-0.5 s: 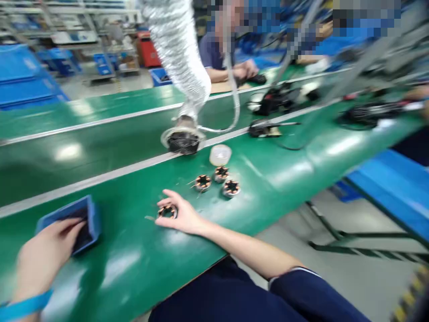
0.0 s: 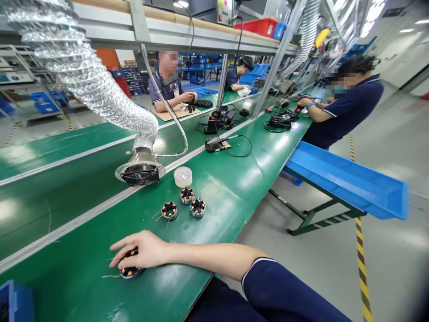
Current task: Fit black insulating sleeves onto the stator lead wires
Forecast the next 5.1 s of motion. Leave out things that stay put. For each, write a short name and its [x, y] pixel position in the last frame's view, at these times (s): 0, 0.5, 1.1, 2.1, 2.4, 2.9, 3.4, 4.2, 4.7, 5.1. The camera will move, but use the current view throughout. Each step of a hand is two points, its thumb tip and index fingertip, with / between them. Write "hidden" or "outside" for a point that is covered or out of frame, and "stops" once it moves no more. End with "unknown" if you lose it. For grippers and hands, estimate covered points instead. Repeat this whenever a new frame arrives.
copper-wound stator: [130, 263] [135, 262] [130, 271] [118, 272] [117, 272] [120, 271] stops
right hand: [113, 275]/[108, 249] [113, 261]/[117, 259] [104, 284]/[115, 274] [95, 281]/[99, 275] [99, 272]/[101, 271] [108, 262]/[104, 270] [112, 256]/[106, 265] [115, 257]/[110, 260] stops

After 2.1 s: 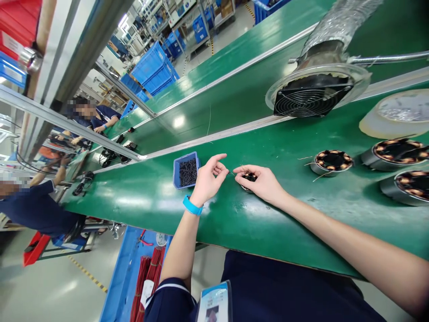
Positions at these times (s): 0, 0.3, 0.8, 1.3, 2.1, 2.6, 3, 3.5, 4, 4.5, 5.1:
left hand: [227, 171]/[228, 156] [235, 179]/[234, 162] [238, 160]/[240, 143] [244, 166]/[246, 150] [245, 157]/[246, 139] [246, 156]/[246, 138] [246, 156]/[246, 139] [247, 156]/[246, 140] [250, 162]/[251, 146] [233, 151]/[230, 140] [233, 172]/[231, 174]
right hand: [235, 176]/[233, 173] [238, 172]/[235, 172] [243, 169]/[236, 173] [246, 167]/[239, 170] [248, 169]/[243, 168] [249, 169]/[243, 169] [249, 169]/[243, 169] [249, 169]/[243, 169] [248, 173]/[248, 163] [241, 186]/[249, 168] [241, 184]/[246, 169]

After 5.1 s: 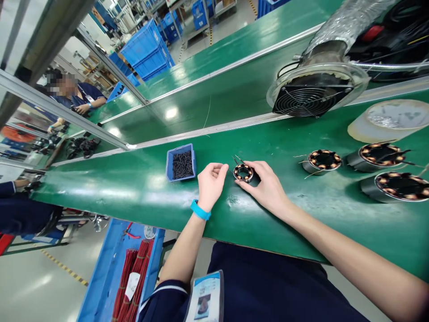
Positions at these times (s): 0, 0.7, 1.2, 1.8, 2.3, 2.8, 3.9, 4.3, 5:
copper-wound stator: [244, 174] [244, 174] [245, 173] [245, 174] [244, 173] [249, 164] [259, 141] stops
copper-wound stator: [322, 162] [322, 162] [322, 162] [322, 162] [322, 162] [315, 162] [268, 179] [247, 182] [247, 179]
left hand: [229, 166]/[226, 169] [232, 168]/[230, 176] [234, 159]/[231, 164] [237, 155]/[234, 165] [235, 156]/[236, 162] [258, 172]/[250, 157] [269, 168]/[269, 169] [250, 171]/[247, 167] [193, 160]/[192, 158]
right hand: [237, 178]/[241, 164] [238, 178]/[240, 164] [240, 180]/[238, 165] [242, 181]/[237, 165] [242, 182]/[238, 163] [322, 172]/[309, 152] [263, 187]/[269, 172] [246, 189]/[243, 174] [240, 191]/[244, 169]

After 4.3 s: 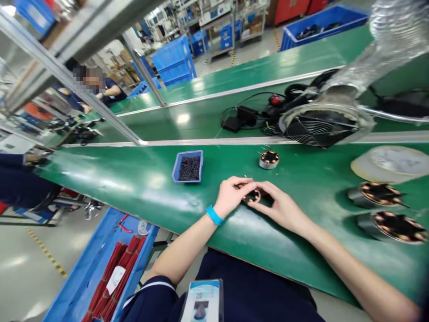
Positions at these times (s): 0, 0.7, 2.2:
left hand: [257, 186]/[255, 182] [205, 165]/[203, 163] [187, 163]/[190, 163]

